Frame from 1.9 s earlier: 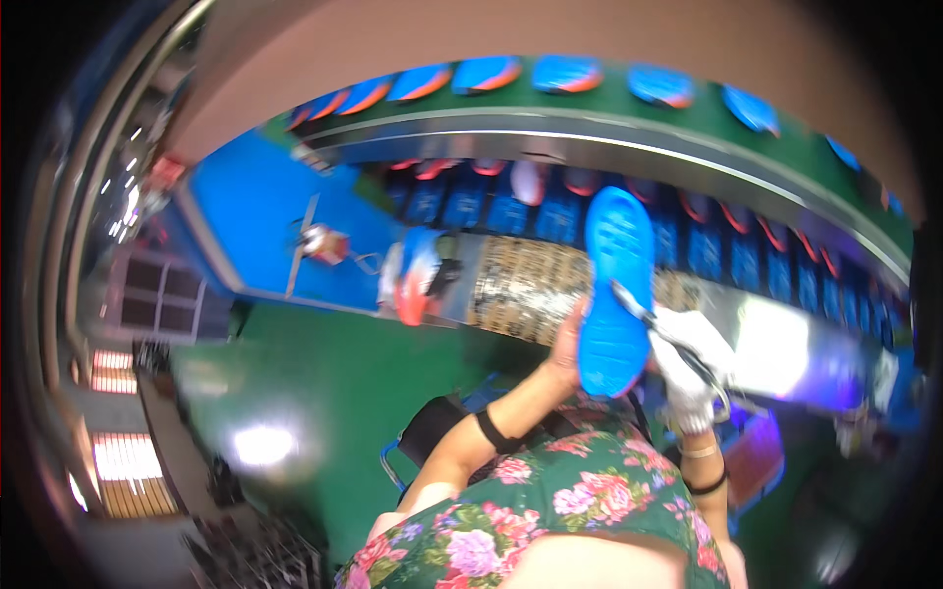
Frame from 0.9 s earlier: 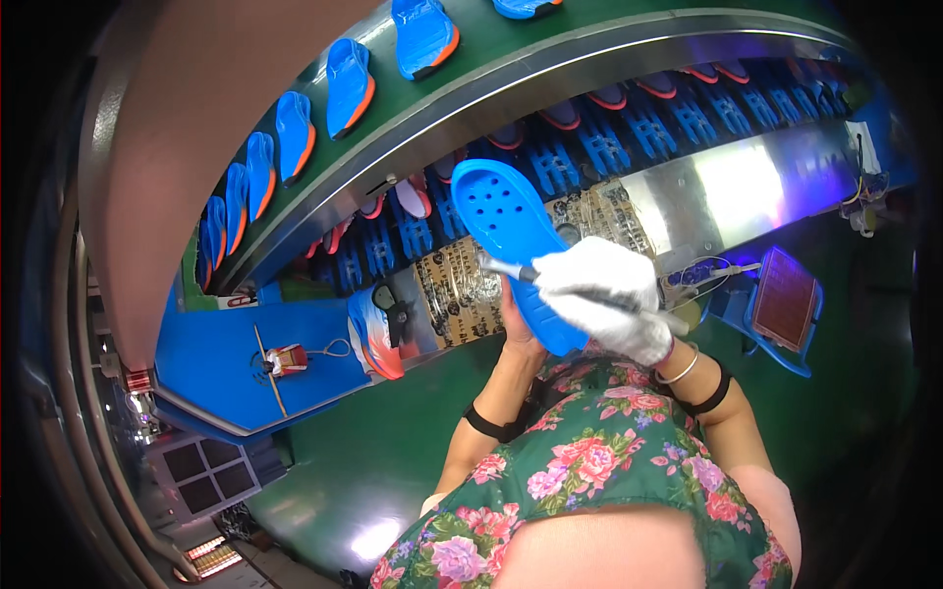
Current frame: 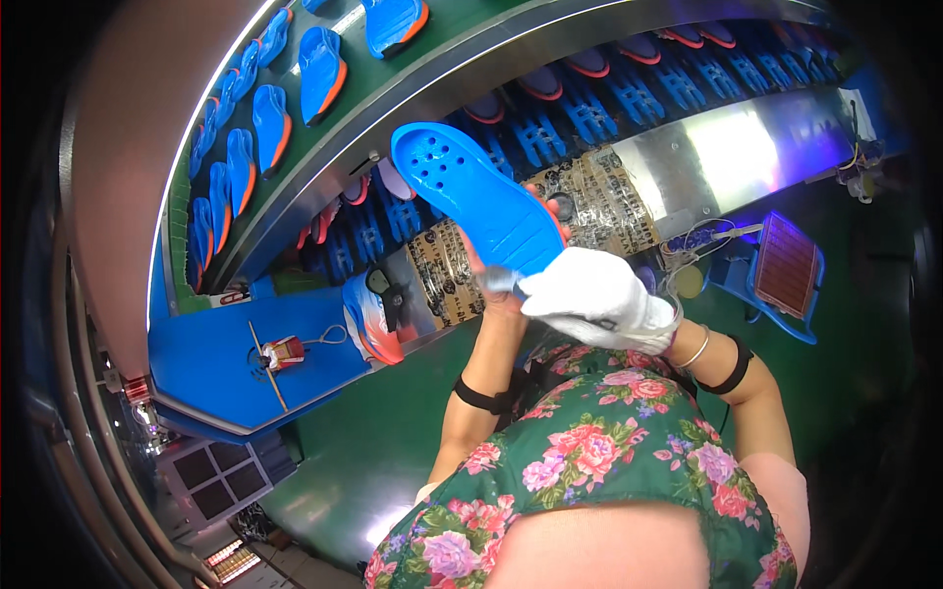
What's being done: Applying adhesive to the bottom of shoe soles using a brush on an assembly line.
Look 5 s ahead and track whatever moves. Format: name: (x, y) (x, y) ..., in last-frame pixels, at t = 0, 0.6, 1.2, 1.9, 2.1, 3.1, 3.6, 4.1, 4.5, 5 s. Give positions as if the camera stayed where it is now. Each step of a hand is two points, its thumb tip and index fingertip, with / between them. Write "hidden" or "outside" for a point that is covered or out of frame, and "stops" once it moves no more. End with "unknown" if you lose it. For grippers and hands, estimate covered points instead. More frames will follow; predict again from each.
glue brush with hose: (536, 290) (541, 304) (562, 279) (581, 264) (589, 269) (693, 224) (693, 209) (691, 207) (697, 193) (637, 189)
blue and orange shoe sole: (480, 206) (495, 184) (539, 181) (571, 162) (561, 165) outside outside outside stops
blue and orange shoe sole: hidden hidden hidden hidden hidden hidden hidden outside (556, 149) (592, 223)
left hand: (453, 231)/(530, 189) (448, 212)/(536, 183) (464, 201)/(552, 182) (501, 166)/(583, 168) (506, 168)/(579, 169) outside outside outside (554, 150)/(583, 125) (515, 205)/(584, 175)
right hand: (544, 316)/(531, 307) (551, 325)/(539, 320) (577, 297)/(568, 288) (595, 290)/(590, 276) (607, 279)/(602, 260) (694, 227)/(691, 213) (698, 218)/(694, 205) (693, 210)/(689, 198) (707, 198)/(705, 185) (646, 205)/(642, 177)

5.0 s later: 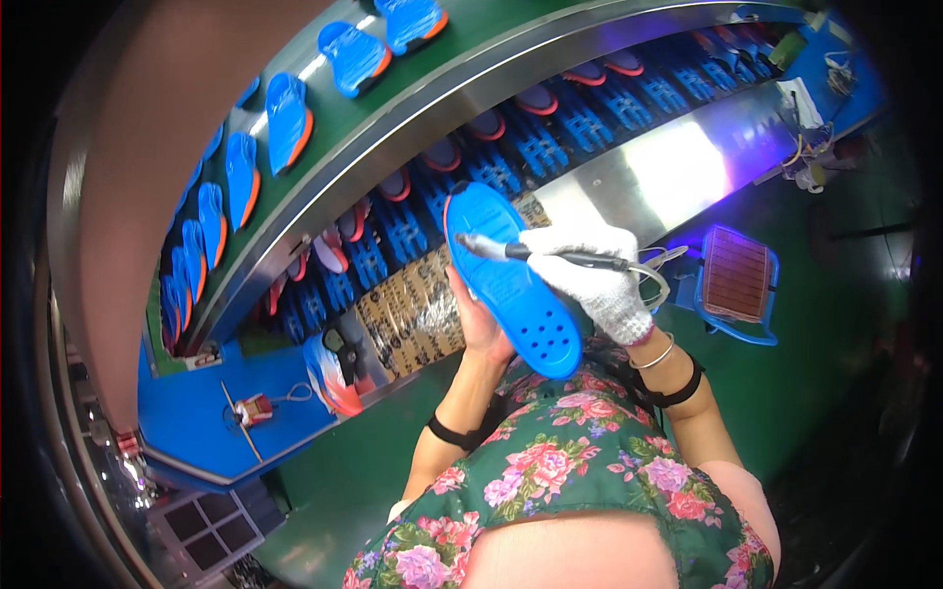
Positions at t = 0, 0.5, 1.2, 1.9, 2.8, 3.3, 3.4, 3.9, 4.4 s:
glue brush with hose: (528, 253) (490, 259) (479, 304) (491, 336) (502, 336) (505, 347) (507, 327) (530, 256) (533, 277)
blue and orange shoe sole: (510, 280) (509, 276) (477, 277) (452, 273) (451, 256) (496, 256) (499, 252) (509, 261) (492, 263)
left hand: (438, 272)/(498, 237) (444, 272)/(506, 237) (421, 281)/(475, 243) (395, 279)/(485, 266) (384, 253)/(467, 223) (428, 216)/(512, 224) (441, 206)/(509, 223) (480, 252)/(510, 237) (452, 291)/(506, 252)
right hand: (538, 267)/(531, 241) (510, 292)/(493, 274) (494, 332)/(476, 317) (510, 346)/(497, 335) (519, 357)/(505, 351) (527, 360)/(515, 354) (523, 345)/(511, 339) (547, 266)/(539, 250) (548, 290)/(541, 275)

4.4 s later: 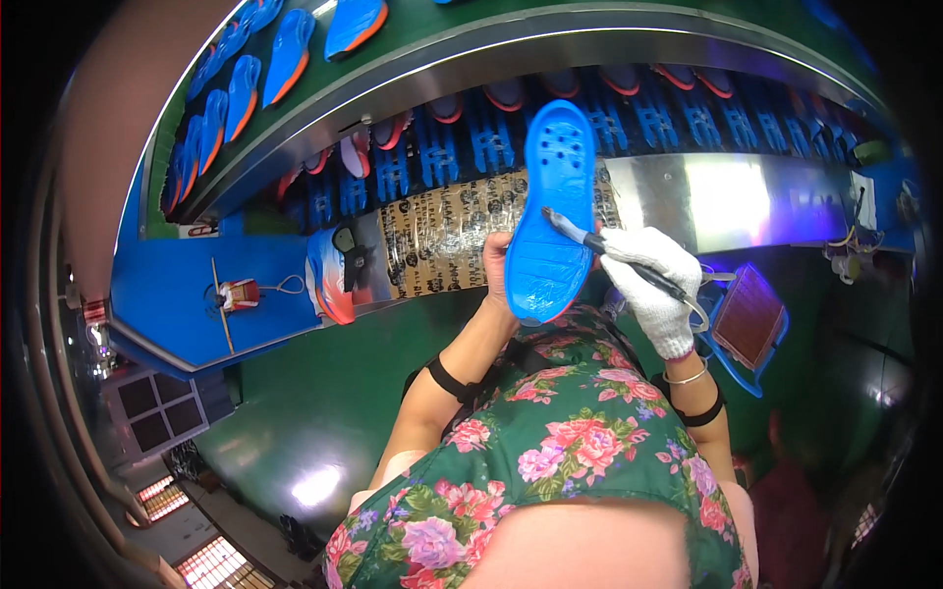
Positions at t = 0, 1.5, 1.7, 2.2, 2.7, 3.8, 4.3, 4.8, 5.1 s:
glue brush with hose: (598, 244) (575, 224) (549, 261) (571, 264) (567, 300) (571, 295) (670, 183) (699, 257) (666, 250)
blue and orange shoe sole: (553, 214) (532, 189) (518, 179) (521, 167) (550, 164) (597, 176) (604, 207) (602, 45) outside
left hand: (502, 227)/(569, 208) (497, 191)/(574, 175) (481, 186)/(563, 167) (479, 172)/(567, 159) (490, 163)/(581, 161) (540, 163)/(602, 181) (565, 191)/(622, 212) (501, 37)/(623, 46) outside
right hand: (608, 263)/(609, 245) (584, 248)/(584, 228) (564, 287)/(560, 273) (577, 290)/(575, 278) (579, 316)/(579, 303) (582, 313)/(582, 300) (672, 215)/(673, 198) (705, 271)/(711, 263) (678, 261)/(678, 252)

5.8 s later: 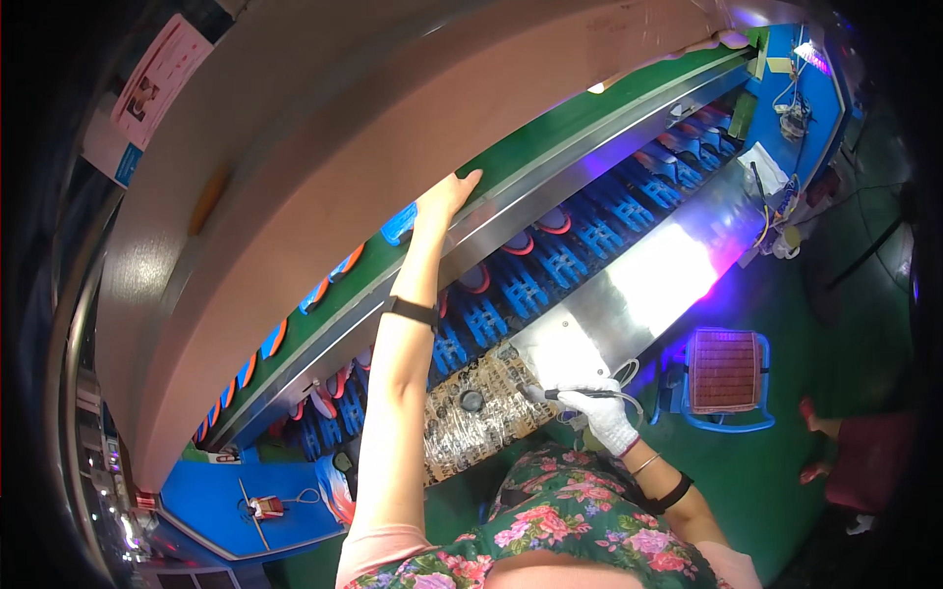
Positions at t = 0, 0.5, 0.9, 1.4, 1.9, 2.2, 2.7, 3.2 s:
glue brush with hose: (557, 395) (576, 383) (576, 386) (555, 388) (505, 394) (472, 387) (469, 384) (462, 415)
blue and orange shoe sole: (506, 125) (506, 125) (493, 128) (445, 264) (493, 417) (480, 415) (472, 416) (468, 404)
left hand: (476, 172)/(458, 144) (451, 152)/(443, 138) (498, 140)/(470, 127) (429, 293)/(446, 255) (438, 415)/(497, 395) (431, 412)/(470, 379) (425, 415)/(467, 381) (421, 406)/(469, 382)
right hand: (564, 397)/(562, 389) (582, 387)/(578, 378) (584, 389)/(578, 381) (565, 390)/(560, 379) (517, 405)/(510, 388) (486, 405)/(481, 386) (482, 411)/(475, 389) (474, 438)/(460, 429)

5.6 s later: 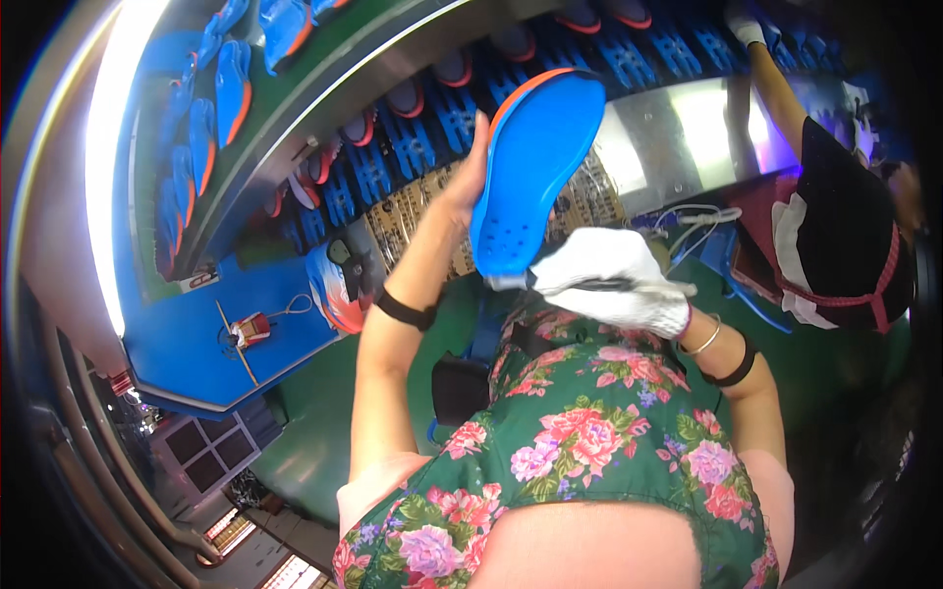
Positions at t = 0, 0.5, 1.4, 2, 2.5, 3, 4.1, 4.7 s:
glue brush with hose: (542, 281) (586, 202) (552, 155) (559, 174) (543, 248) (556, 235) (563, 249) (560, 244)
blue and orange shoe sole: (530, 169) (545, 192) (550, 194) (519, 174) (522, 152) (517, 140) (578, 148) (555, 113)
left hand: (466, 112)/(551, 138) (528, 184)/(566, 183) (508, 213)/(558, 185) (477, 181)/(540, 146) (462, 167)/(546, 136) (444, 159)/(533, 129) (492, 137)/(575, 146) (475, 115)/(577, 113)
right hand: (564, 292)/(552, 276) (603, 221)/(599, 199) (573, 210)/(553, 181) (579, 213)/(576, 189) (556, 272)/(548, 258) (568, 259)/(564, 237) (582, 289)/(565, 273) (574, 263)/(569, 247)

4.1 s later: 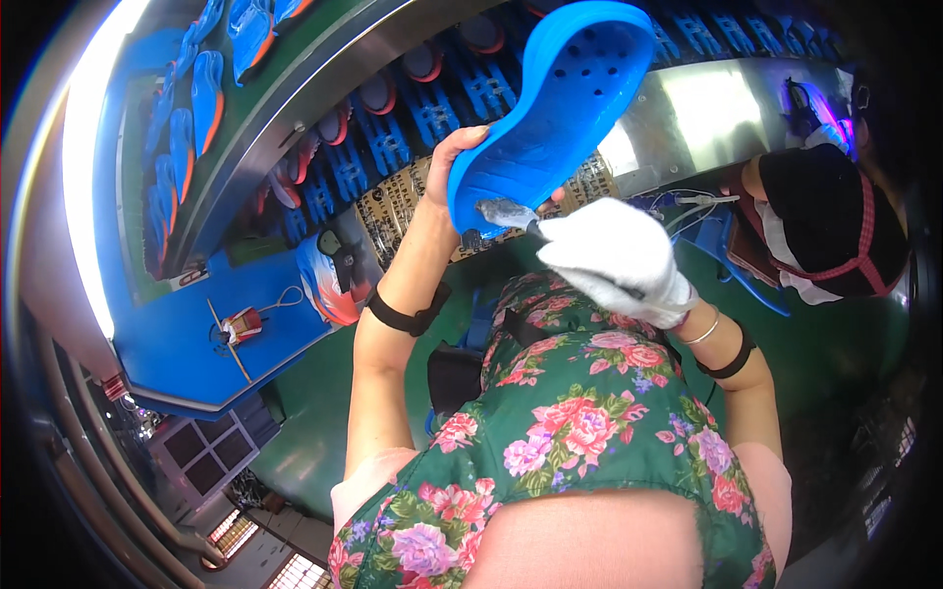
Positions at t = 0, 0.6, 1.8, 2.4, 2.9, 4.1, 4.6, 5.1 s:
glue brush with hose: (542, 231) (539, 226) (575, 250) (703, 224) (694, 237) (702, 227) (752, 234) (611, 290)
blue and orange shoe sole: (548, 125) (521, 90) (551, 112) (709, 47) hidden hidden hidden hidden
blue and orange shoe sole: hidden hidden hidden hidden hidden hidden outside (549, 202)
left hand: (468, 123)/(553, 128) (450, 101)/(554, 95) (471, 131)/(563, 119) (453, 83)/(587, 60) outside unknown
right hand: (564, 270)/(545, 255) (555, 244)/(549, 229) (593, 276)/(588, 261) (718, 234)/(721, 217) (703, 244)/(701, 229) (706, 238)/(706, 223) (748, 277)/(759, 277) (649, 358)/(618, 338)

